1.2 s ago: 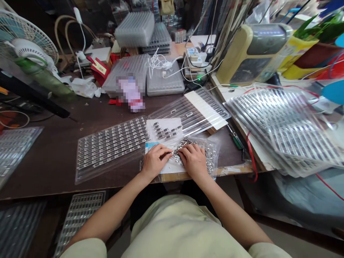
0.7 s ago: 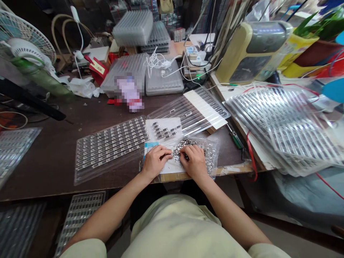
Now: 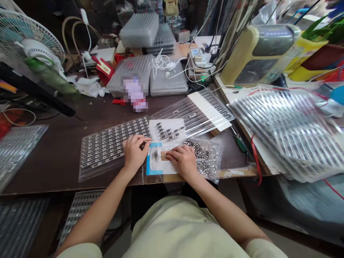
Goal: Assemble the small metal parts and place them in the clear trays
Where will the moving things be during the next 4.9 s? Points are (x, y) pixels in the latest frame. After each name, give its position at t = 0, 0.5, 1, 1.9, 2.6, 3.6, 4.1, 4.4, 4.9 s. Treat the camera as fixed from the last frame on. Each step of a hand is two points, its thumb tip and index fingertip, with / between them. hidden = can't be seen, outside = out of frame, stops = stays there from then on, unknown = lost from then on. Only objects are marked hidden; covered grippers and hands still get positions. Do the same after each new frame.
small metal part: hidden (157, 139) (167, 155) (163, 150) (175, 155) (151, 138) hidden hidden hidden
small metal part: hidden hidden hidden hidden hidden hidden (155, 136) (163, 150) (169, 155)
left hand: (151, 141)/(151, 140) (156, 142)/(160, 137) (168, 155)/(169, 152) (163, 150)/(164, 148) (176, 155)/(177, 153) (151, 139)/(152, 139) (155, 138)/(157, 135) (163, 152)/(164, 149) (169, 155)/(170, 154)
right hand: (167, 154)/(167, 154) (183, 156)/(182, 151) (185, 150)/(182, 151) (167, 155)/(166, 152) (185, 153)/(183, 152) (168, 154)/(167, 154) (183, 156)/(183, 148) (183, 152)/(182, 152) (183, 152)/(182, 152)

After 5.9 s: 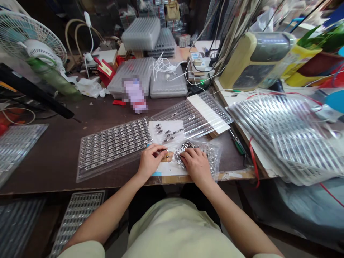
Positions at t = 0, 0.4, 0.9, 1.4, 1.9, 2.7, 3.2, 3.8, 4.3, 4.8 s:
small metal part: (166, 150) (173, 156) (167, 149) (151, 138) hidden hidden hidden hidden hidden hidden
small metal part: hidden hidden hidden hidden (149, 133) (167, 156) (162, 151) (173, 153) (174, 156) (156, 141)
left hand: (166, 151)/(168, 150) (174, 157)/(176, 154) (167, 150)/(168, 148) (151, 138)/(152, 137) (149, 136)/(151, 133) (167, 156)/(169, 155) (162, 151)/(163, 150) (171, 154)/(173, 152) (174, 157)/(176, 155) (156, 141)/(155, 141)
right hand: (182, 157)/(181, 154) (184, 153)/(182, 152) (182, 153)/(178, 151) (167, 156)/(166, 155) (182, 157)/(182, 149) (185, 152)/(180, 150) (166, 155)/(167, 155) (184, 154)/(183, 153) (186, 152)/(182, 150) (174, 154)/(175, 155)

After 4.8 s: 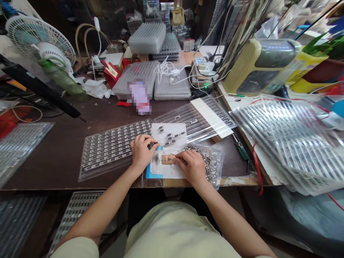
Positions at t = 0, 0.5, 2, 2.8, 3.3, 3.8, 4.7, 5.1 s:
small metal part: (158, 143) (153, 136) hidden hidden hidden hidden hidden hidden
small metal part: hidden hidden (169, 158) (167, 150) (175, 159) (162, 150) (139, 149) (133, 155)
left hand: (158, 143)/(156, 143) (153, 137)/(155, 136) (168, 159)/(171, 158) (166, 151)/(167, 150) (175, 159)/(177, 157) (163, 152)/(164, 149) (138, 149)/(137, 151) (131, 154)/(131, 155)
right hand: (175, 157)/(176, 158) (166, 158)/(166, 158) (180, 155)/(178, 156) (185, 158)/(185, 158) (187, 155)/(184, 152) (184, 155)/(182, 155) (175, 156)/(174, 151) (184, 157)/(183, 155)

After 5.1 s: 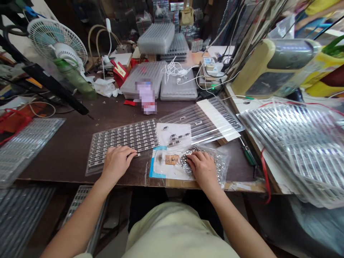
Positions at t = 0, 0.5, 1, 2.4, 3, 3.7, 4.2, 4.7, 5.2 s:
green-handled screwdriver: (249, 155) (249, 155) (249, 155) (249, 155) (249, 155) (249, 155) (250, 152) (203, 189) (196, 183)
small metal part: hidden (164, 125) (165, 155) (166, 153) (178, 159) (172, 153) (169, 153) (175, 165) (171, 162)
left hand: (135, 153)/(135, 154) (165, 125)/(164, 125) (165, 157)/(166, 154) (165, 152)/(167, 152) (178, 160)/(180, 159) (171, 153)/(173, 151) (169, 156)/(170, 151) (176, 162)/(178, 158) (173, 161)/(174, 157)
right hand: (187, 159)/(187, 156) (187, 159)/(187, 156) (190, 156)/(189, 159) (184, 160)/(182, 154) (188, 160)/(187, 159) (190, 159)/(187, 155) (248, 151)/(244, 144) (199, 185)/(191, 178) (194, 185)/(186, 175)

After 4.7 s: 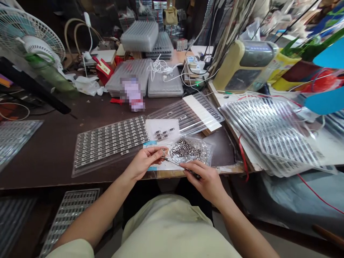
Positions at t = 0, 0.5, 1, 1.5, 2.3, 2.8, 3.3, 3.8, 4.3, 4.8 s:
green-handled screwdriver: (189, 171) (183, 167) (184, 169) (191, 168) (190, 167) (197, 168) (207, 177) (226, 140) (226, 143) (227, 146)
small metal part: (164, 154) (160, 152) (165, 154) (167, 152) (167, 153) (166, 154) (156, 147) (147, 140) (141, 147) (143, 143)
right hand: (187, 170)/(179, 165) (182, 170)/(174, 163) (169, 165)/(170, 164) (167, 162)/(168, 160) (166, 162)/(169, 161) (166, 162)/(169, 159) (170, 172)/(171, 164) (221, 133)/(223, 127) (225, 131)/(231, 119) (180, 151)/(181, 151)

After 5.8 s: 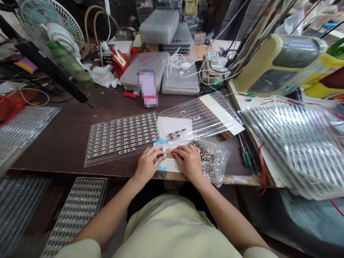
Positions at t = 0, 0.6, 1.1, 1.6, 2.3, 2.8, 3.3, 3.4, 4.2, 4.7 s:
small metal part: (164, 155) (173, 151) (174, 153) (170, 147) (180, 153) (168, 142) (166, 136) hidden hidden hidden
left hand: (164, 156)/(165, 153) (173, 152)/(175, 151) (173, 153)/(175, 152) (169, 147)/(170, 146) (180, 154)/(182, 153) (167, 145)/(169, 144) (166, 137)/(166, 137) (172, 134)/(171, 135) (164, 154)/(166, 151) (164, 154)/(166, 151)
right hand: (173, 152)/(172, 152) (190, 151)/(189, 150) (191, 151)/(189, 150) (175, 152)/(174, 148) (188, 152)/(188, 151) (188, 153)/(187, 152) (184, 154)/(184, 151) (185, 154)/(185, 153) (174, 152)/(174, 152) (174, 153)/(172, 152)

